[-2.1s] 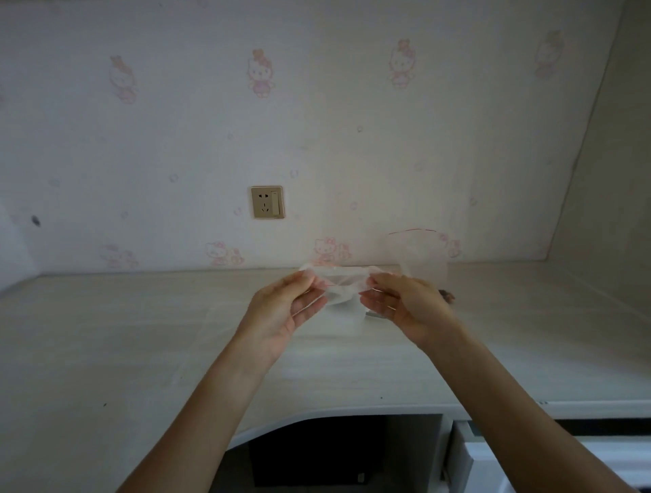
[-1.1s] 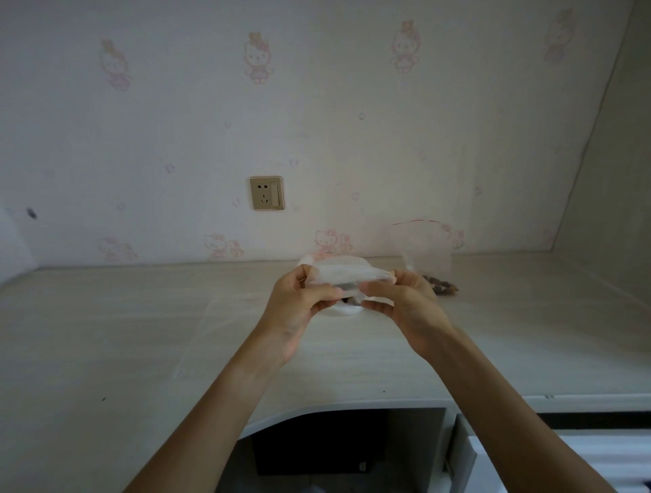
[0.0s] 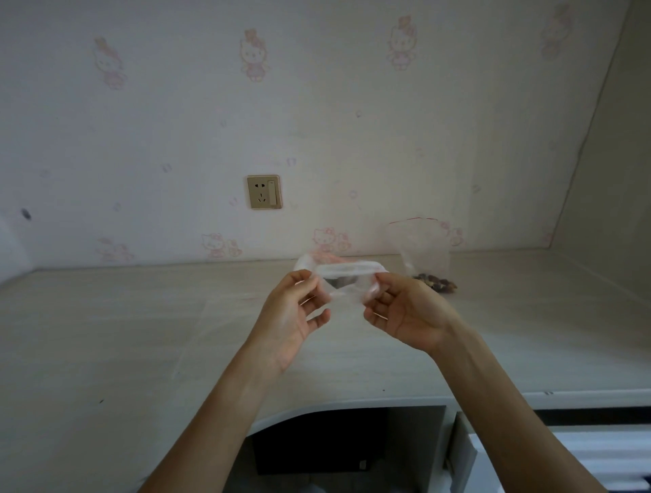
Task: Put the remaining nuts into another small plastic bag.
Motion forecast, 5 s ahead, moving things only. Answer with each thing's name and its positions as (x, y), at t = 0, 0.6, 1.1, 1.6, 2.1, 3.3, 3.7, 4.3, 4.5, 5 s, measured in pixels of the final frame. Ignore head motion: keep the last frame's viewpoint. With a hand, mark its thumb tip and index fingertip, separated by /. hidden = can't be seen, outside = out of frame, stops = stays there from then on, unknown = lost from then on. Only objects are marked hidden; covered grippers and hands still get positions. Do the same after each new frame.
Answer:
small clear plastic bag: (346, 283) (346, 288) (341, 279) (346, 288) (343, 293) (352, 301) (346, 317) (345, 340) (343, 348) (347, 340)
left hand: (319, 278)/(316, 279) (339, 293)/(334, 292) (310, 285)/(301, 280) (326, 285)/(331, 287) (318, 285)/(323, 283) (314, 305)/(347, 293) (327, 324)/(340, 322) (343, 363)/(334, 344) (341, 361)/(333, 341) (331, 324)/(324, 318)
right hand: (371, 278)/(373, 282) (358, 289)/(359, 286) (371, 284)/(378, 281) (371, 285)/(360, 281) (359, 289)/(346, 283) (377, 301)/(372, 289) (365, 320)/(353, 327) (350, 353)/(356, 350) (351, 355)/(363, 351) (369, 320)/(371, 322)

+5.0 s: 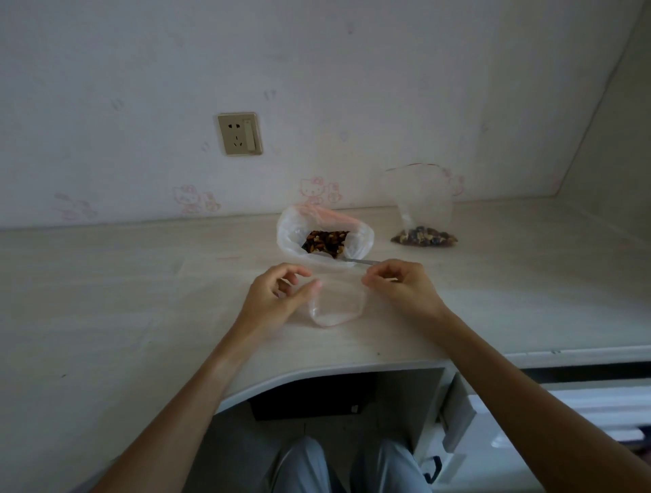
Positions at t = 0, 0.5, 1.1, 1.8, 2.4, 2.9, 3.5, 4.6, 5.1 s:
metal spoon: (356, 260) (352, 260) (356, 235) (346, 240) (347, 239) (360, 237) (373, 273) (354, 237) (350, 246)
left hand: (320, 284)/(312, 278) (300, 224)/(284, 236) (290, 231)/(297, 241) (294, 229)/(302, 231) (293, 226)/(296, 244) (299, 240)/(279, 232) (324, 280)/(324, 286) (291, 239)/(278, 254) (306, 227)/(303, 239)
right hand: (363, 278)/(365, 281) (370, 264)/(378, 271) (375, 220)/(373, 226) (356, 226)/(350, 235) (359, 231)/(349, 238) (383, 230)/(372, 234) (398, 251)/(386, 265) (379, 219)/(367, 234) (357, 234)/(348, 243)

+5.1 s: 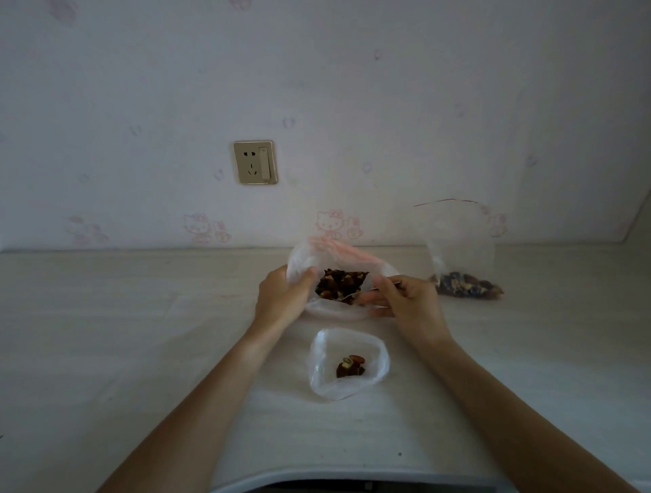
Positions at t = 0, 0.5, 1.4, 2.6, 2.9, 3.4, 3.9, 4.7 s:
small clear plastic bag: (348, 363) (348, 363) (348, 363) (359, 364) stops
metal spoon: (368, 292) (363, 288) (382, 278) (395, 307) (385, 284) (361, 288) (359, 288) (374, 280)
left hand: (316, 265)/(312, 280) (320, 264)/(325, 283) (336, 322)/(328, 328) (337, 308)/(333, 322) (304, 275)/(282, 289) (313, 290)/(307, 282) (323, 285)/(318, 282) (296, 276)/(272, 274)
right hand: (377, 278)/(366, 288) (376, 279)/(367, 284) (417, 265)/(402, 274) (438, 283)/(420, 295) (420, 269)/(405, 281) (375, 276)/(364, 288) (372, 277)/(363, 287) (398, 270)/(386, 278)

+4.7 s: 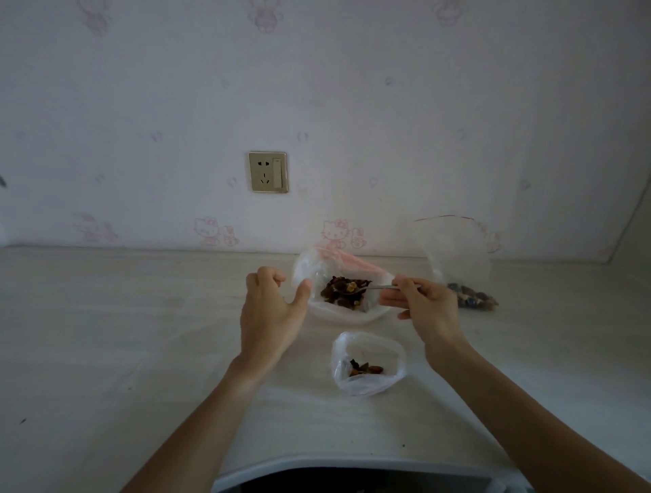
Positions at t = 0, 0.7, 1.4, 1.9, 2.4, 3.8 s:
metal spoon: (378, 287) (429, 350) (415, 327) (383, 295) (372, 294) (416, 326)
left hand: (306, 280)/(283, 278) (346, 353)/(342, 362) (338, 315)/(328, 332) (327, 279)/(305, 288) (328, 304)/(324, 291) (344, 337)/(341, 347)
right hand: (401, 278)/(389, 286) (459, 319)/(443, 335) (447, 301)/(429, 313) (399, 272)/(389, 289) (384, 278)/(376, 289) (452, 300)/(437, 316)

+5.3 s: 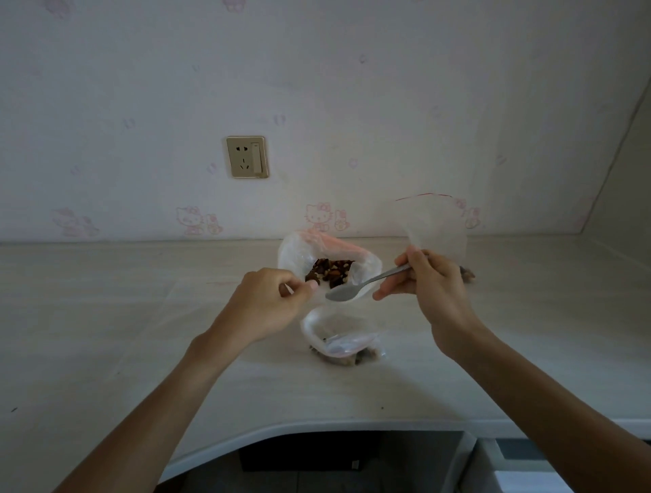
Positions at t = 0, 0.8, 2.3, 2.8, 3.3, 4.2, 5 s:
metal spoon: (374, 278) (359, 268) (386, 275) (380, 327) (387, 297) (360, 275) (348, 272)
left hand: (315, 282)/(304, 301) (307, 289)/(302, 275) (318, 289)/(310, 302) (322, 305)/(323, 311) (314, 298)/(312, 313) (315, 283)/(297, 269) (294, 262)/(301, 277)
right hand: (415, 248)/(396, 267) (378, 244)/(369, 260) (422, 250)/(404, 269) (394, 313)/(393, 322) (418, 264)/(403, 282) (375, 252)/(370, 268) (365, 257)/(355, 269)

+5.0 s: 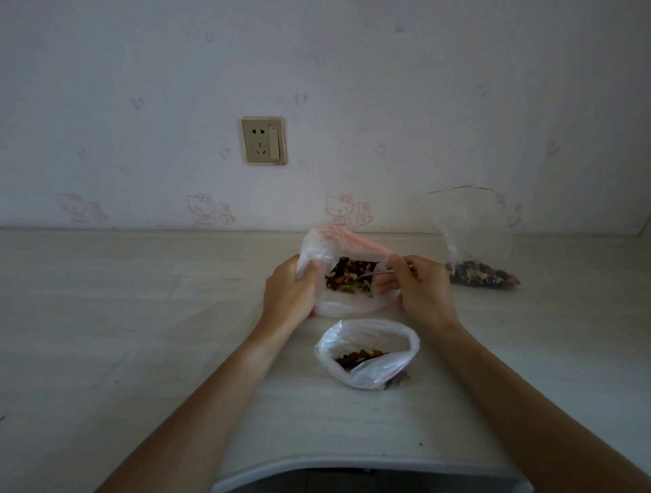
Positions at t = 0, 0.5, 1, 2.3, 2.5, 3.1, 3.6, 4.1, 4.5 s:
metal spoon: (374, 273) (381, 274) (401, 267) (415, 315) (408, 292) (387, 280) (369, 273) (371, 275) (381, 270)
left hand: (315, 260)/(321, 277) (310, 257)/(310, 277) (314, 271)/(290, 270) (320, 325)/(316, 353) (309, 294)/(304, 315) (317, 257)/(304, 279) (319, 251)/(303, 273) (319, 249)/(301, 274) (314, 247)/(302, 249)
right hand: (395, 257)/(383, 270) (408, 258)/(392, 273) (449, 245)/(428, 262) (474, 274)/(446, 297) (471, 270)/(441, 286) (407, 254)/(391, 274) (390, 250)/(378, 271) (388, 263)/(375, 272) (408, 254)/(392, 267)

